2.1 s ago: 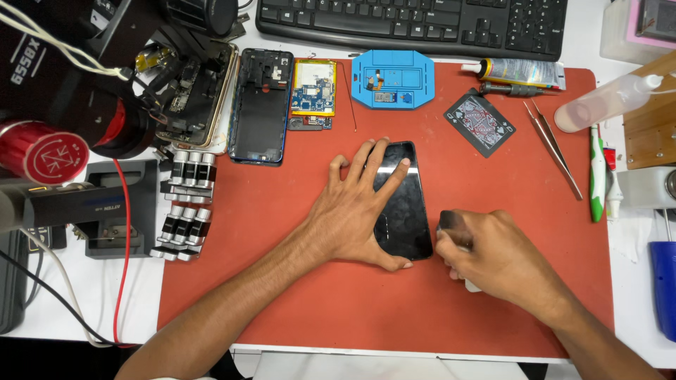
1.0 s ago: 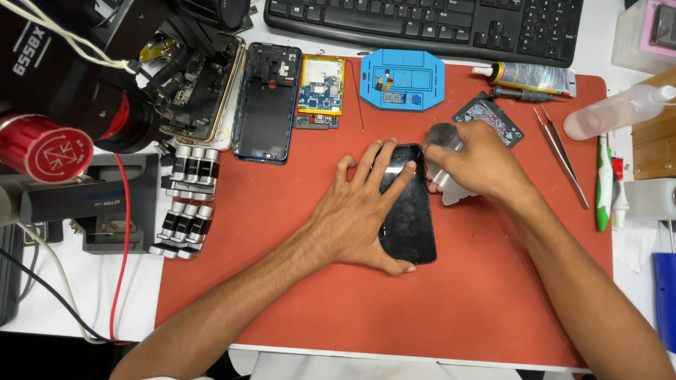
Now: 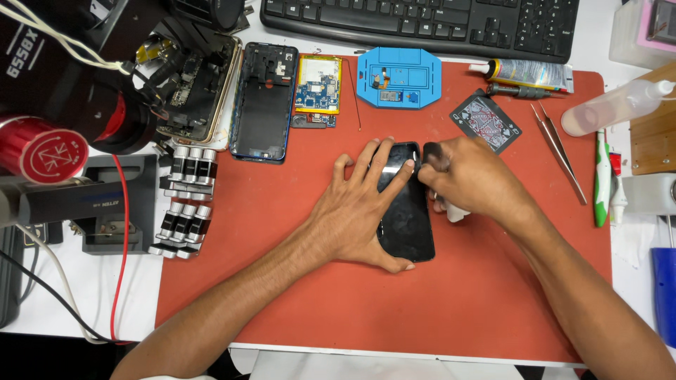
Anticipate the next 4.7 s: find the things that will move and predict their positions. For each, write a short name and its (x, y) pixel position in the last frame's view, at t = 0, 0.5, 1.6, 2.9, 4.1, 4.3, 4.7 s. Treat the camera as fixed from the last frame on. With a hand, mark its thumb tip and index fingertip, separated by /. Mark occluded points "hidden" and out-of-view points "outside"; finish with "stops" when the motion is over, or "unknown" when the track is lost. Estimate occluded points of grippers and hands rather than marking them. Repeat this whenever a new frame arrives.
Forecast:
thin metal pry tool: (443, 176) (447, 226) (443, 216) (443, 158) (442, 193) (441, 206) (444, 227)
right hand: (427, 171)/(439, 184) (438, 222)/(453, 244) (433, 209)/(449, 234) (427, 140)/(432, 149) (433, 189)/(444, 200) (435, 200)/(449, 212) (437, 223)/(449, 235)

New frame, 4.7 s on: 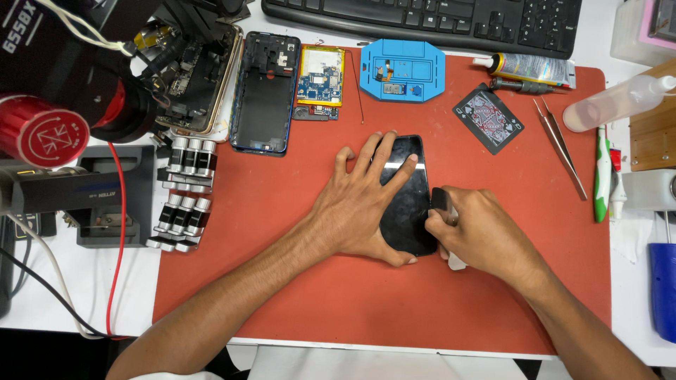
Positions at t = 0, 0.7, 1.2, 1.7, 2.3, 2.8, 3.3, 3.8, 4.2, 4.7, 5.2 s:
thin metal pry tool: (447, 220) (463, 232) (449, 156) (441, 163) (455, 252) (465, 180) (448, 154) (439, 156) (446, 193) (450, 164) (446, 156)
right hand: (439, 215)/(452, 227) (446, 226)/(455, 245) (437, 144)/(444, 165) (423, 153)/(428, 160) (441, 242)/(457, 262) (452, 167)/(463, 200) (435, 143)/(435, 159) (430, 147)/(435, 160) (441, 186)/(456, 200) (431, 143)/(436, 160) (431, 142)/(433, 163)

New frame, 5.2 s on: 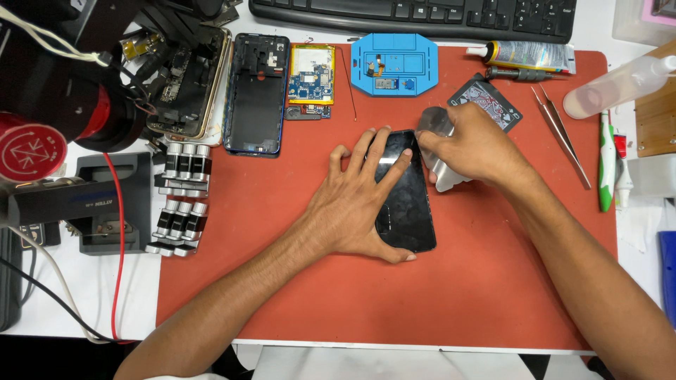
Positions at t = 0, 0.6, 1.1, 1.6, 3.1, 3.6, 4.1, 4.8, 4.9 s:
thin metal pry tool: (441, 150) (442, 150) (432, 153) (443, 187) (466, 184) (445, 154) (447, 153) (440, 186) (443, 206)
right hand: (425, 136)/(428, 158) (426, 137)/(425, 155) (420, 147)/(431, 158) (431, 185)/(446, 199) (448, 175)/(450, 188) (425, 138)/(432, 150) (423, 137)/(433, 152) (430, 181)/(445, 191) (434, 202)/(448, 217)

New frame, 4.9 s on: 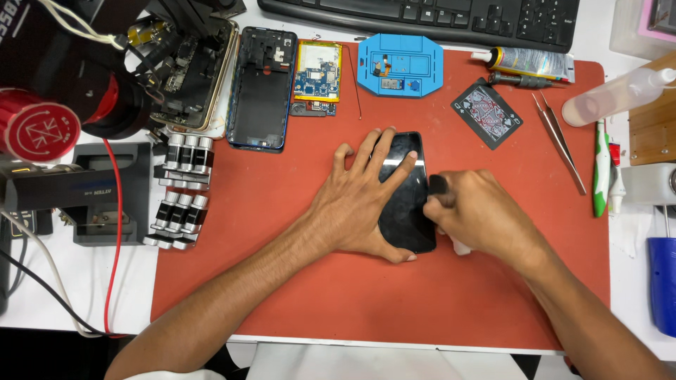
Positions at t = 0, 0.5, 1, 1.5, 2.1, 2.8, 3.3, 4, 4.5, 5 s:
thin metal pry tool: (446, 206) (467, 225) (447, 155) (444, 153) (447, 225) (468, 211) (474, 200) (482, 199) (456, 242) (458, 220)
left hand: (409, 259)/(413, 155) (410, 261)/(412, 154) (411, 260)/(413, 153) (412, 261)/(413, 154) (411, 260)/(413, 154) (412, 260)/(412, 155) (412, 260)/(411, 153) (409, 260)/(411, 154) (395, 257)/(410, 154) (397, 257)/(416, 157)
right hand: (437, 202)/(450, 216) (457, 217)/(462, 234) (427, 137)/(428, 154) (429, 140)/(429, 160) (435, 219)/(454, 234) (449, 206)/(453, 224) (440, 207)/(456, 194) (457, 205)/(467, 198) (462, 236)/(459, 238) (456, 223)/(451, 218)

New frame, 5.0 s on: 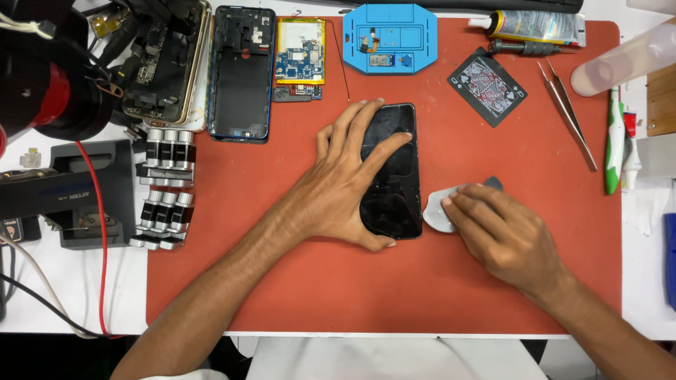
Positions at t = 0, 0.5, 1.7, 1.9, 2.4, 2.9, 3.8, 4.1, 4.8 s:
thin metal pry tool: (456, 206) (449, 219) (470, 101) (476, 129) (449, 133) (442, 129) (439, 180) (451, 209) (438, 131)
left hand: (393, 246)/(408, 139) (391, 241)/(402, 129) (386, 243)/(394, 129) (401, 248)/(410, 139) (405, 251)/(400, 135) stops
right hand: (454, 208)/(449, 203) (448, 217)/(449, 210) (473, 109)/(474, 102) (468, 115)/(476, 121) (425, 122)/(425, 128) (420, 111)/(420, 125) (430, 177)/(451, 192) (438, 202)/(456, 223) (419, 120)/(426, 139)

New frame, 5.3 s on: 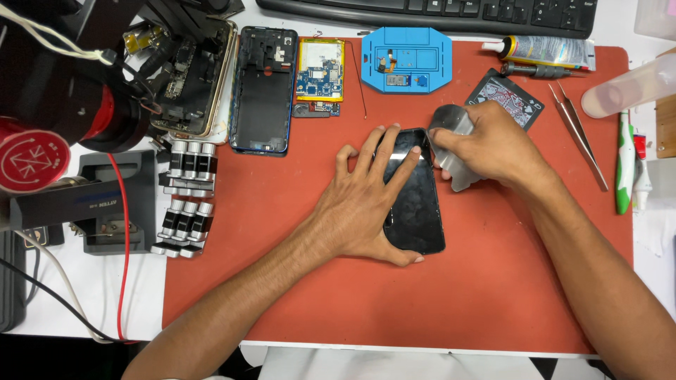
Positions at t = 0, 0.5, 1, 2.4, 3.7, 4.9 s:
thin metal pry tool: (454, 148) (455, 148) (450, 155) (443, 145) (444, 149) (444, 157)
right hand: (436, 136)/(438, 154) (434, 135)/(440, 153) (438, 145)/(445, 162) (428, 133)/(451, 155) (430, 141)/(448, 165) (432, 147)/(450, 178)

